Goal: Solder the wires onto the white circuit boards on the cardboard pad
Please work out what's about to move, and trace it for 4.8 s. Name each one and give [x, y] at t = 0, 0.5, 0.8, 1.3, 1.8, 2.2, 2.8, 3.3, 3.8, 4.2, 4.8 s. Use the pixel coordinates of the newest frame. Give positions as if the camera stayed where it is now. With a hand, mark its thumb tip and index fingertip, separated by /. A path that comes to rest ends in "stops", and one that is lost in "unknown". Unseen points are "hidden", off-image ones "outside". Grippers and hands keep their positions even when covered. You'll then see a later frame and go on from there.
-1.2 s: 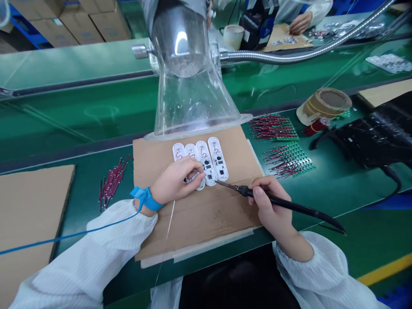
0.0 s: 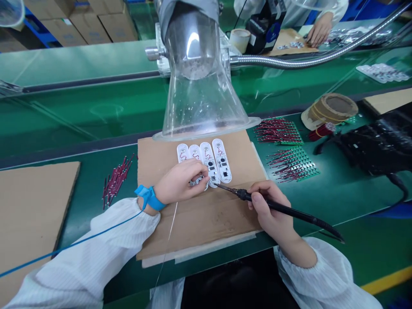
black soldering iron: [259, 200] [262, 201] [268, 195] [234, 184] [251, 193] [254, 195] [252, 200] [253, 198] [252, 198] [249, 197] [245, 199]
thin solder wire: [177, 205] [176, 205] [167, 207] [171, 208] [148, 184] [151, 186] stops
white oval circuit board: [196, 156] [196, 156] [196, 156] [195, 161] [198, 167] stops
white oval circuit board: [183, 154] [183, 154] [183, 154] [183, 158] [186, 166] stops
left hand: [206, 176]/[204, 180] [205, 176]/[204, 179] [200, 171]/[200, 174] [206, 182]/[199, 185] [175, 158]/[170, 159] [178, 162]/[172, 163] [179, 163]/[173, 164] [180, 163]/[174, 164] stops
right hand: [250, 192]/[248, 195] [253, 192]/[251, 194] [260, 188]/[256, 184] [223, 181]/[219, 187] [240, 189]/[241, 180] [245, 189]/[246, 189] [241, 196]/[242, 195] [243, 195]/[244, 194] [242, 194]/[242, 192] [238, 195]/[239, 192] [234, 199]/[235, 195]

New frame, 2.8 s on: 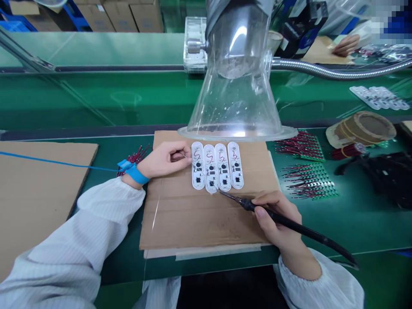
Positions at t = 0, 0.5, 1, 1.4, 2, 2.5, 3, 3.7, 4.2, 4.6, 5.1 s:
black soldering iron: [264, 212] [265, 210] [264, 210] [261, 209] [257, 210] [250, 204] [247, 206] [246, 205] [245, 204] stops
right hand: [252, 206]/[253, 205] [254, 204]/[255, 204] [254, 204]/[254, 202] [250, 204]/[250, 201] [244, 207]/[246, 204] [241, 200]/[241, 198] [236, 201]/[238, 200] [237, 202]/[238, 199] [237, 201]/[237, 198] [237, 201]/[237, 197] [234, 202]/[234, 198]

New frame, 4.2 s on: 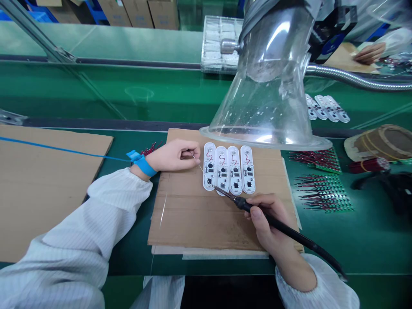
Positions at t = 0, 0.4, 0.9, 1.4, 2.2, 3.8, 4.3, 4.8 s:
black soldering iron: [257, 211] [257, 211] [254, 212] [253, 213] [252, 213] [328, 226] [304, 195] [335, 239]
brown cardboard pad: [223, 190] [223, 190] [223, 190] [223, 190] [223, 190] [187, 198] [149, 166] [248, 240]
white oval circuit board: [248, 170] [248, 170] [248, 170] [248, 170] [248, 170] [232, 176] [9, 6] [9, 6]
white oval circuit board: [235, 171] [235, 171] [235, 171] [235, 171] [235, 171] [205, 179] [0, 25] [0, 25]
white oval circuit board: [222, 171] [222, 171] [222, 171] [222, 171] [222, 171] [182, 184] outside outside
white oval circuit board: [209, 167] [209, 167] [209, 167] [209, 167] [209, 167] [159, 179] outside outside
left hand: [201, 164]/[194, 163] [200, 165]/[194, 164] [199, 165]/[194, 164] [200, 165]/[194, 164] [199, 166]/[194, 164] [124, 154]/[131, 163] [84, 141]/[89, 152] [169, 187]/[184, 188]
right hand: [248, 207]/[248, 204] [248, 207]/[249, 203] [245, 208]/[245, 204] [243, 207]/[243, 204] [243, 209]/[242, 205] [307, 219]/[307, 204] [297, 196]/[285, 191] [310, 227]/[310, 211]

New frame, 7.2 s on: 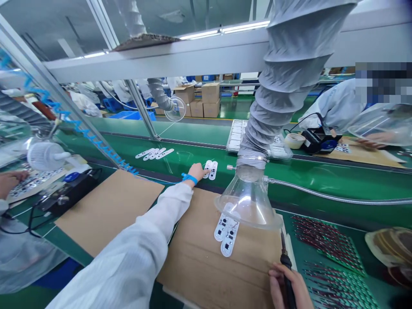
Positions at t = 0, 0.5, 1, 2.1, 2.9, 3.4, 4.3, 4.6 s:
black soldering iron: [287, 270] [290, 273] [277, 271] [265, 262] [258, 260] [286, 269] [286, 272] [285, 273]
white oval circuit board: [230, 237] [230, 237] [230, 237] [249, 244] [246, 240] stops
white oval circuit board: [221, 226] [221, 226] [221, 226] [221, 226] [237, 235] [233, 233] stops
white oval circuit board: [213, 171] [215, 173] [212, 221] [217, 235] [228, 226] [223, 233] stops
white oval circuit board: hidden [209, 170] [201, 208] [209, 226] [217, 222] [213, 230] stops
right hand: [275, 273]/[274, 264] [279, 278]/[276, 266] [265, 271]/[264, 261] [253, 256]/[250, 242] [244, 254]/[244, 250] [270, 258]/[271, 252] [276, 259]/[277, 262] [275, 259]/[276, 262]

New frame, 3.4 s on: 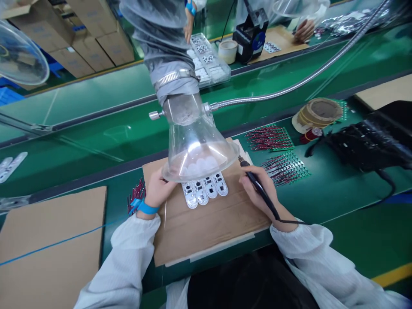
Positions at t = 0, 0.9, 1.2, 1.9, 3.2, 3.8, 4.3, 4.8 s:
black soldering iron: [253, 179] [254, 180] [253, 181] [251, 180] [243, 181] [244, 181] [240, 182] [239, 186]
right hand: [240, 179]/[239, 174] [245, 177]/[246, 177] [244, 177]/[245, 177] [243, 174]/[243, 177] [235, 176]/[236, 177] [235, 175]/[235, 177] [230, 179]/[231, 181] [229, 183]/[230, 181]

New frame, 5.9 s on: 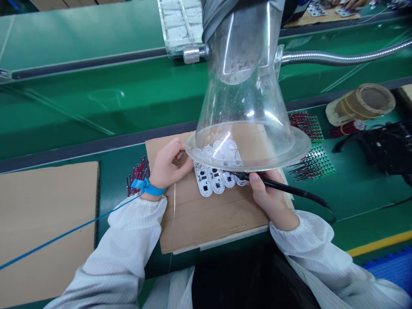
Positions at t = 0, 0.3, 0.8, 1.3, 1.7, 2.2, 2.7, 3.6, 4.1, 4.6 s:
black soldering iron: [259, 179] [259, 179] [257, 179] [256, 180] [253, 181] [249, 181] [245, 182] [240, 183] [255, 183] [304, 197]
thin solder wire: [175, 186] [175, 186] [174, 186] [174, 187] [173, 162] [175, 165] [179, 167] [178, 169] [171, 166] [222, 190]
left hand: [194, 157]/[188, 157] [194, 157]/[189, 157] [192, 157]/[184, 159] [192, 156]/[185, 158] [174, 163]/[169, 164] [176, 166]/[173, 167] [179, 168]/[176, 169] [178, 169]/[175, 170] [172, 167]/[168, 168] [228, 185]/[228, 188]
right hand: [248, 174]/[246, 173] [248, 174]/[246, 173] [247, 175]/[245, 174] [244, 175]/[242, 175] [244, 177]/[242, 176] [240, 174]/[237, 175] [233, 177]/[233, 176] [227, 180]/[228, 177] [248, 179]/[245, 175] [291, 192]/[294, 193]

